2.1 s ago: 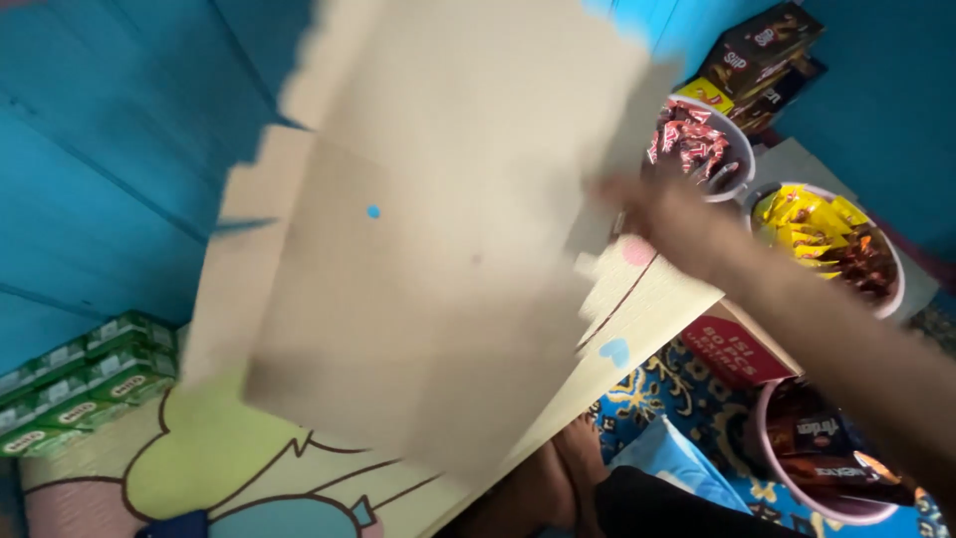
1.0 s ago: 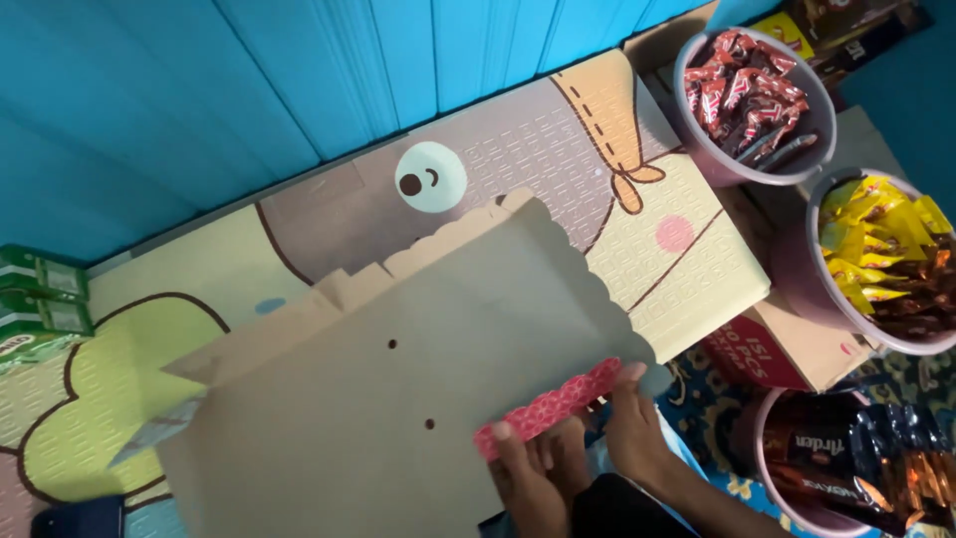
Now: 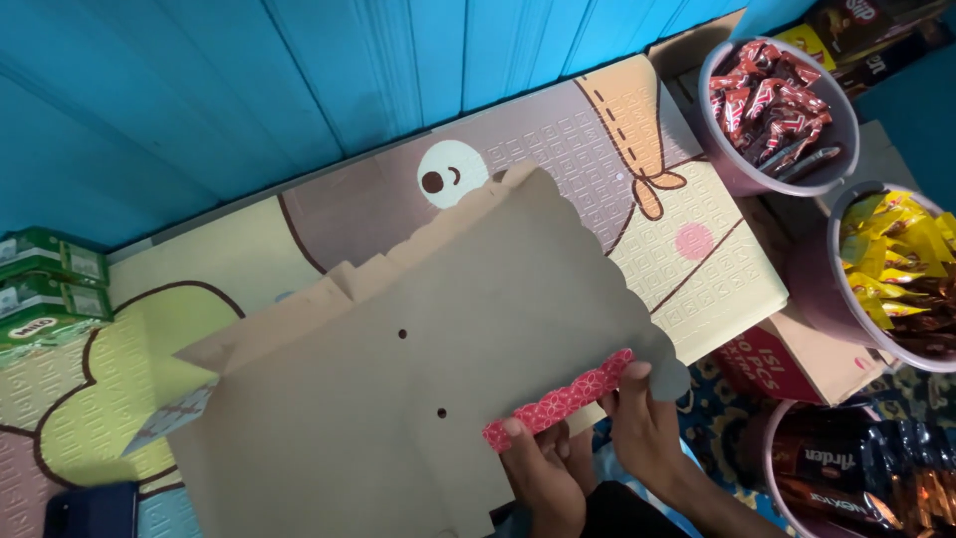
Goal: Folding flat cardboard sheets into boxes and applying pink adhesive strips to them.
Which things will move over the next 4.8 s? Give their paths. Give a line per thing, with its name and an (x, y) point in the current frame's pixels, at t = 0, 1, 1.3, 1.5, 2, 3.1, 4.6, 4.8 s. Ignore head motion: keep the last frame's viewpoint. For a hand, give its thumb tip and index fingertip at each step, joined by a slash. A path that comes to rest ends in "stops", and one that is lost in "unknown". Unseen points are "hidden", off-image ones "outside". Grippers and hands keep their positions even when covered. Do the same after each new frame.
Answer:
flat die-cut cardboard box sheet with pink patterned flaps: (415, 383) (425, 375) (428, 372) (434, 367) (445, 354) (458, 347) (426, 341) (418, 347)
left hand: (503, 427)/(550, 417) (532, 414)/(549, 393) (537, 404)/(548, 397) (561, 404)/(583, 397) (526, 448)/(554, 425) (541, 426)/(541, 393) outside/(566, 534) (508, 469)/(483, 417)
right hand: (640, 359)/(605, 376) (615, 353)/(590, 412) (611, 350)/(595, 411) (611, 351)/(588, 405) (631, 340)/(605, 391) (569, 361)/(573, 406) (565, 422)/(537, 395) (551, 432)/(519, 404)

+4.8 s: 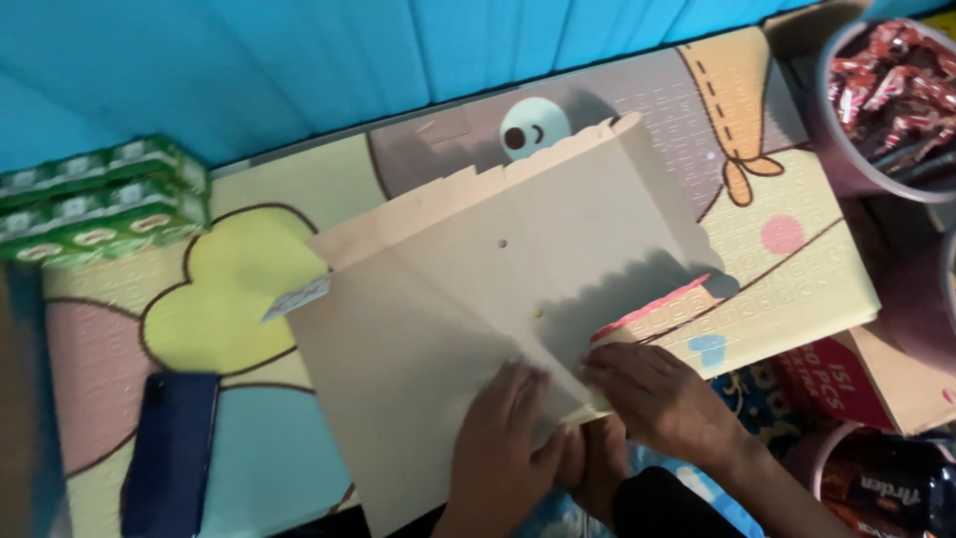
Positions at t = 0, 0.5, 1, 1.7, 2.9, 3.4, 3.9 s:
flat die-cut cardboard box sheet with pink patterned flaps: (490, 302) (488, 309) (506, 295) (520, 272) (532, 273) (532, 273) (537, 264)
left hand: (565, 432)/(549, 378) (555, 425)/(537, 376) (553, 396)/(548, 323) (566, 332)/(589, 264) (577, 329)/(594, 267) (578, 330)/(591, 271) (583, 319)/(597, 258)
right hand: (611, 406)/(584, 372) (587, 411)/(558, 381) (597, 397)/(574, 367) (607, 386)/(592, 353) (618, 376)/(601, 347) (626, 364)/(616, 342) (639, 337)/(621, 332)

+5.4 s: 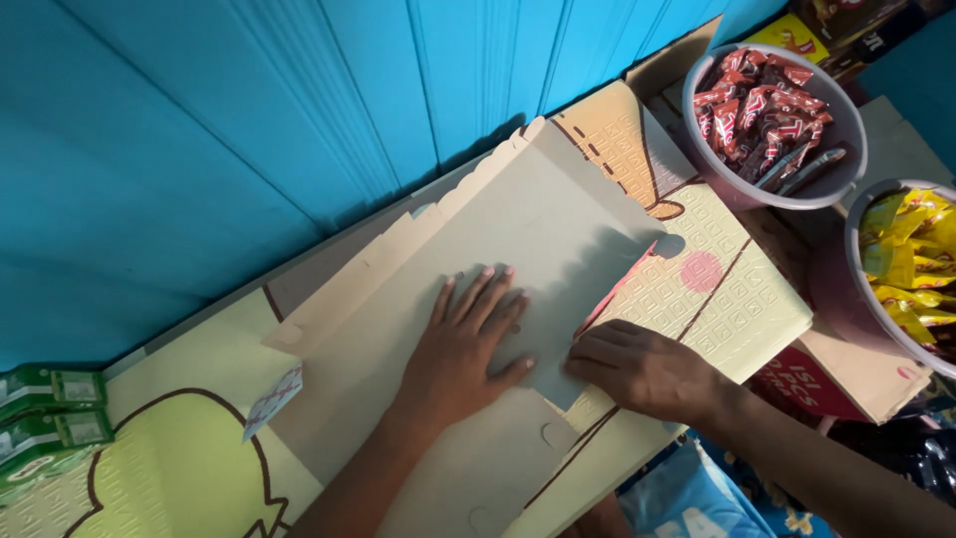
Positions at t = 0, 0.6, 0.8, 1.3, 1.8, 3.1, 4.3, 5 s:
left hand: (533, 361)/(528, 300) (533, 362)/(529, 296) (531, 362)/(529, 295) (527, 359)/(524, 295) (533, 362)/(529, 298) (567, 469)/(558, 341) (572, 471)/(560, 346) (568, 461)/(551, 348)
right hand: (579, 370)/(570, 365) (561, 384)/(549, 385) (554, 390)/(548, 391) (568, 402)/(550, 389) (571, 383)/(558, 381) (592, 447)/(576, 391) (580, 511)/(562, 397) (550, 497)/(540, 378)

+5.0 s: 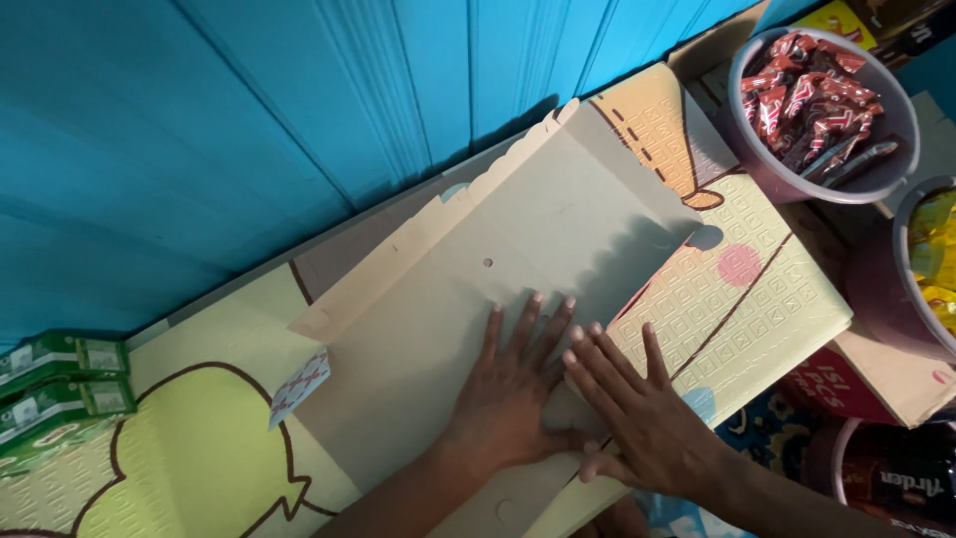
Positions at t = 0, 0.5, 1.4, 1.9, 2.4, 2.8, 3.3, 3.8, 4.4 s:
left hand: (595, 446)/(582, 332) (594, 448)/(581, 336) (594, 442)/(577, 337) (591, 446)/(578, 340) (592, 446)/(580, 335) (589, 437)/(577, 336) (586, 399)/(572, 320) (578, 392)/(562, 302) (579, 388)/(557, 300)
right hand: (575, 481)/(571, 361) (578, 486)/(569, 363) (576, 469)/(569, 364) (573, 482)/(570, 366) (580, 479)/(574, 364) (583, 435)/(567, 353) (594, 377)/(573, 359) (553, 360)/(564, 348) (562, 363)/(567, 336)

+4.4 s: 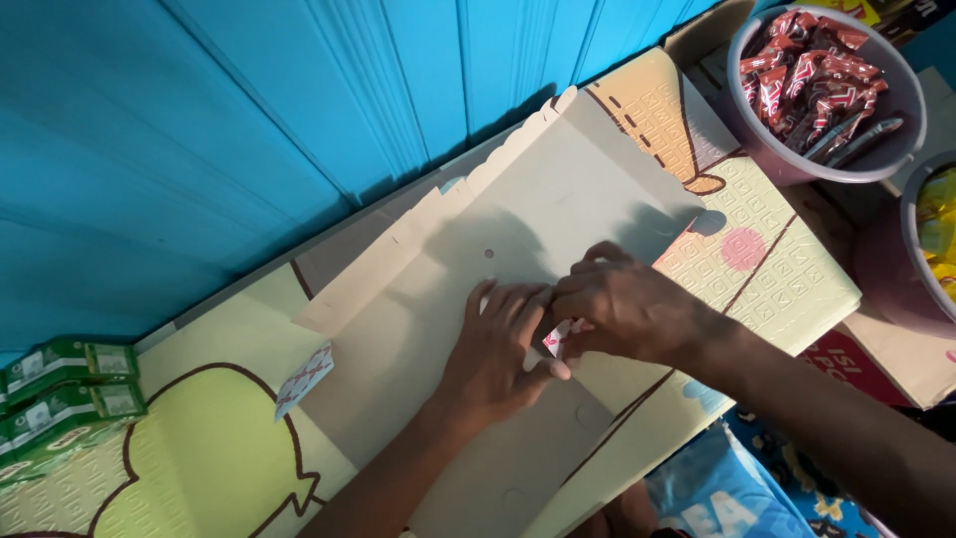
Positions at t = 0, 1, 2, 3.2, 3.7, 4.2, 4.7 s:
flat die-cut cardboard box sheet with pink patterned flaps: (505, 312) (502, 314) (498, 313) (517, 361) (540, 391) (570, 390) (568, 332)
left hand: (577, 383)/(555, 296) (577, 372)/(563, 298) (572, 374)/(555, 287) (577, 410)/(534, 313) (587, 486)/(541, 364) (634, 482)/(557, 385) (632, 362)/(550, 306)
right hand: (561, 359)/(565, 331) (580, 348)/(580, 296) (589, 460)/(585, 350) (641, 433)/(625, 388) (661, 363)/(642, 328) (594, 277)/(569, 241) (565, 244)/(535, 216)

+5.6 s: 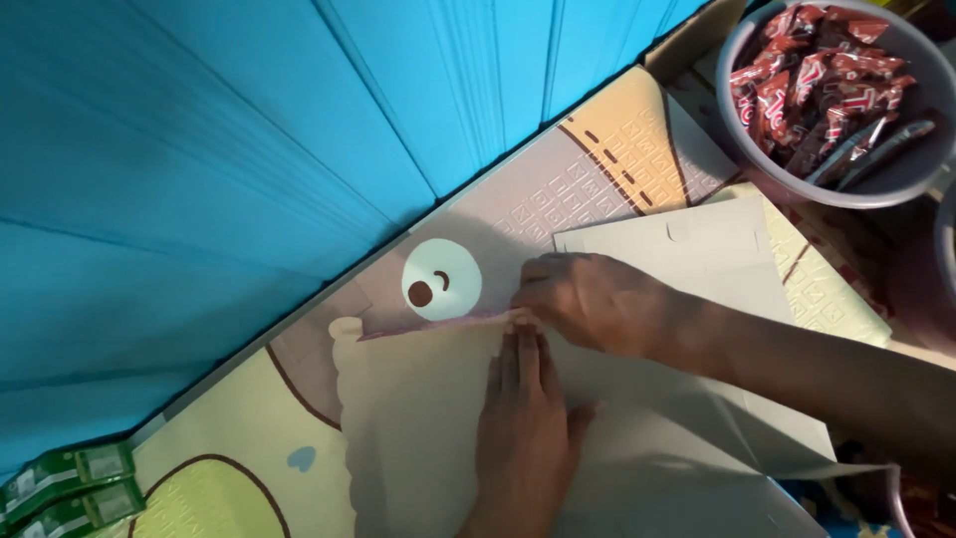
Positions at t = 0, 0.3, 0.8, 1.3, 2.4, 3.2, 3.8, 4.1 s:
left hand: (592, 406)/(535, 338) (592, 404)/(537, 334) (596, 405)/(539, 337) (601, 412)/(548, 336) stops
right hand: (538, 326)/(528, 318) (539, 321)/(537, 323) (557, 319)/(545, 319) (566, 319)/(548, 319) (574, 315)/(557, 312) (570, 331)/(541, 325) (556, 335)/(528, 329) (557, 325)/(531, 324)

